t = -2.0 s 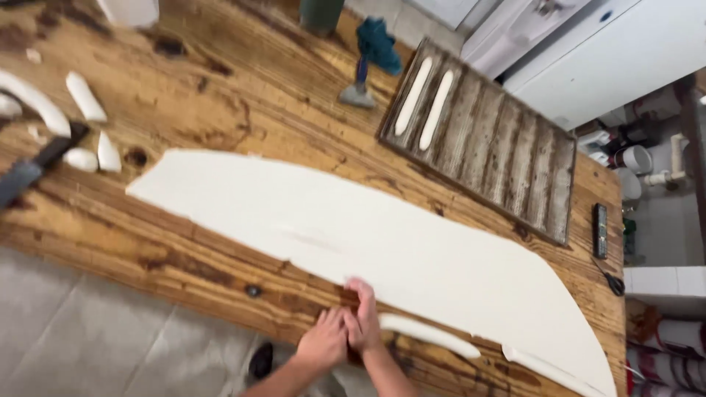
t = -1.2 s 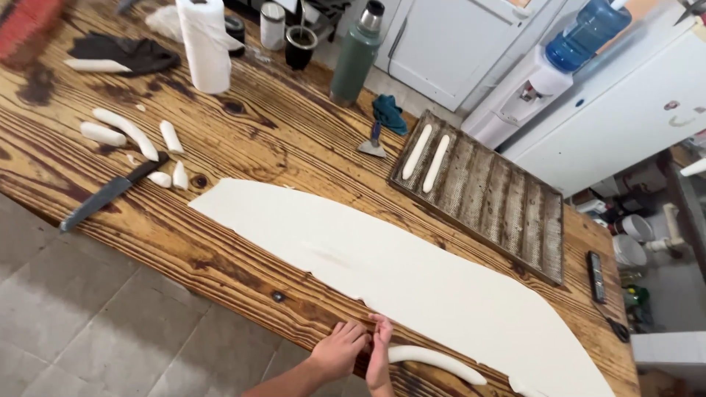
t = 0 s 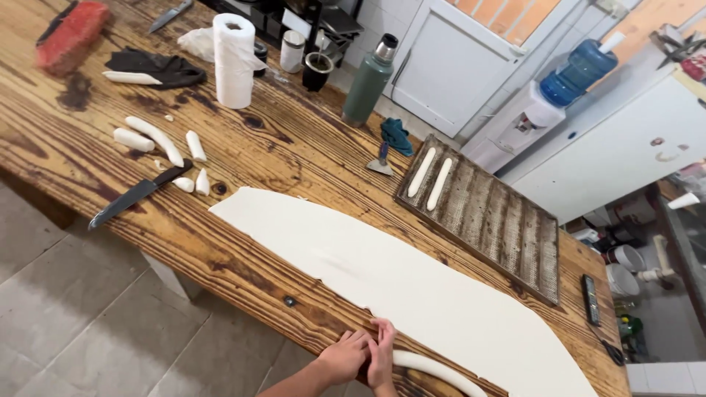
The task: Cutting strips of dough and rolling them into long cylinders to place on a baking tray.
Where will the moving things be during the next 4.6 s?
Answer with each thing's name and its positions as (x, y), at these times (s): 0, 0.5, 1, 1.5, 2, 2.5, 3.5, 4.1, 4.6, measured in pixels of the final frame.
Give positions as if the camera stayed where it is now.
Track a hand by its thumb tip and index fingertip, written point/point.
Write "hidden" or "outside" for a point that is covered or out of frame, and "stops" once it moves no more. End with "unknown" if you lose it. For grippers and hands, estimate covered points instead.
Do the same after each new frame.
short dough cylinder: (432, 367) (429, 369) (431, 366) (426, 363) (435, 366) (435, 366) (437, 375) (435, 385) (434, 384)
small dough piece: hidden hidden hidden hidden (242, 239) (190, 178) stops
left hand: (366, 361)/(370, 354) (357, 354)/(368, 346) (354, 360)/(363, 344) (351, 348)/(355, 343) (257, 241)/(256, 239) (329, 283)/(318, 262) (415, 373)/(407, 344) (420, 381)/(414, 350) (417, 391)/(418, 360)
right hand: (374, 340)/(379, 322) (371, 335)/(373, 319) (365, 335)/(362, 316) (361, 326)/(361, 309) outside/(411, 396) outside outside/(475, 379) (466, 391)/(471, 372) outside/(465, 390)

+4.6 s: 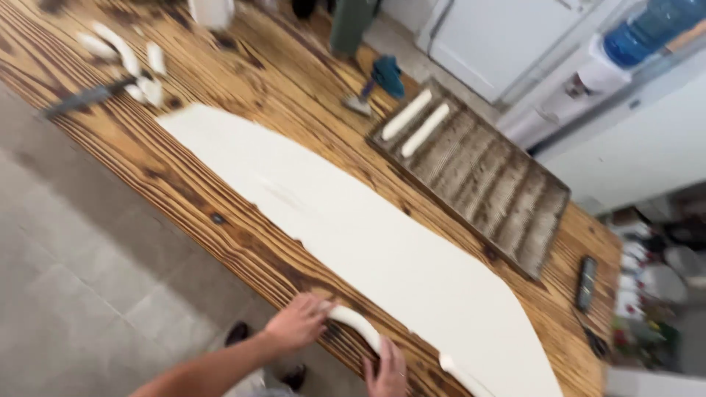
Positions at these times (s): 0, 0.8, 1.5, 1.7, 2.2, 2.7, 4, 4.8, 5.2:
short dough cylinder: (355, 320) (354, 317) (358, 326) (359, 330) (384, 268) (453, 135) (440, 147) (451, 127) (451, 127)
left hand: (334, 322)/(341, 293) (365, 350)/(375, 317) (316, 325)/(318, 307) (312, 337)/(323, 312) (352, 294)/(359, 286) (450, 144)/(446, 147) (450, 117)/(453, 121) (418, 140)/(426, 141) (377, 246)/(392, 264)
right hand: (370, 352)/(387, 331) (357, 345)/(371, 320) (385, 361)/(397, 347) (389, 345)/(402, 334) (398, 231)/(397, 236) (480, 116)/(466, 120) (475, 132)/(467, 130) (452, 160)/(450, 160) (403, 221)/(396, 215)

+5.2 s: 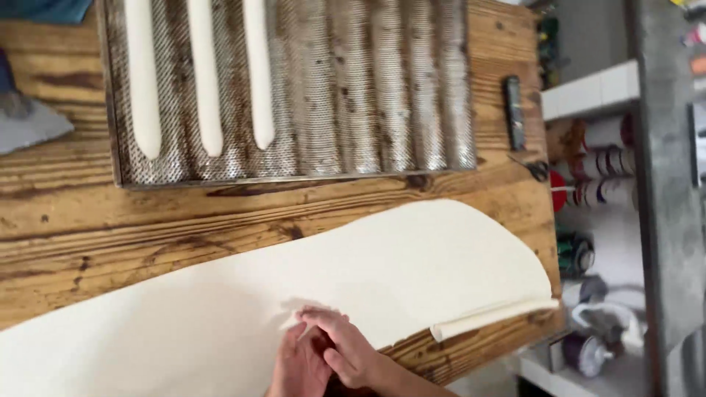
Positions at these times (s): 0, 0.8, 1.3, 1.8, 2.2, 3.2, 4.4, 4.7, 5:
long dough cylinder: (494, 315) (494, 315) (505, 300) (486, 357) (490, 343) (490, 355) (496, 351) (496, 332) (482, 363)
left hand: (306, 324)/(338, 317) (405, 382)/(405, 369) (481, 323)/(472, 297) (473, 388)/(473, 363) (510, 355)/(495, 322) outside/(474, 370) outside/(476, 357) (533, 367)/(502, 319) (513, 367)/(511, 350)
right hand: (328, 353)/(306, 317) outside/(487, 369) (532, 304)/(536, 283) (510, 375)/(505, 346) (494, 352)/(492, 324) (519, 365)/(511, 334) (519, 312)/(522, 288) (491, 322)/(491, 300) (500, 341)/(499, 319)

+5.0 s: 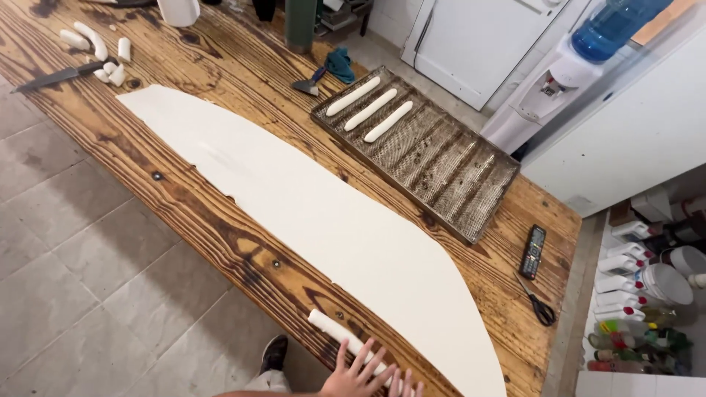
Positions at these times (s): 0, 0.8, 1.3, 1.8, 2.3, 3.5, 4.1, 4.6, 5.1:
long dough cylinder: (367, 356) (391, 349) (398, 340) (392, 348) (377, 375) (386, 373) (381, 376) (386, 372) (377, 363)
left hand: (390, 384)/(399, 357) (393, 340)/(391, 299) (372, 299)/(374, 268) (363, 300)/(367, 272) (325, 341)/(335, 308) (320, 325)/(347, 307) (338, 304)/(351, 289) (346, 303)/(357, 285) (346, 302)/(357, 288)
right hand: (398, 373)/(411, 350) (425, 365)/(442, 347) (443, 378)/(455, 359) outside/(468, 376) outside outside outside outside/(490, 394) outside/(457, 389)

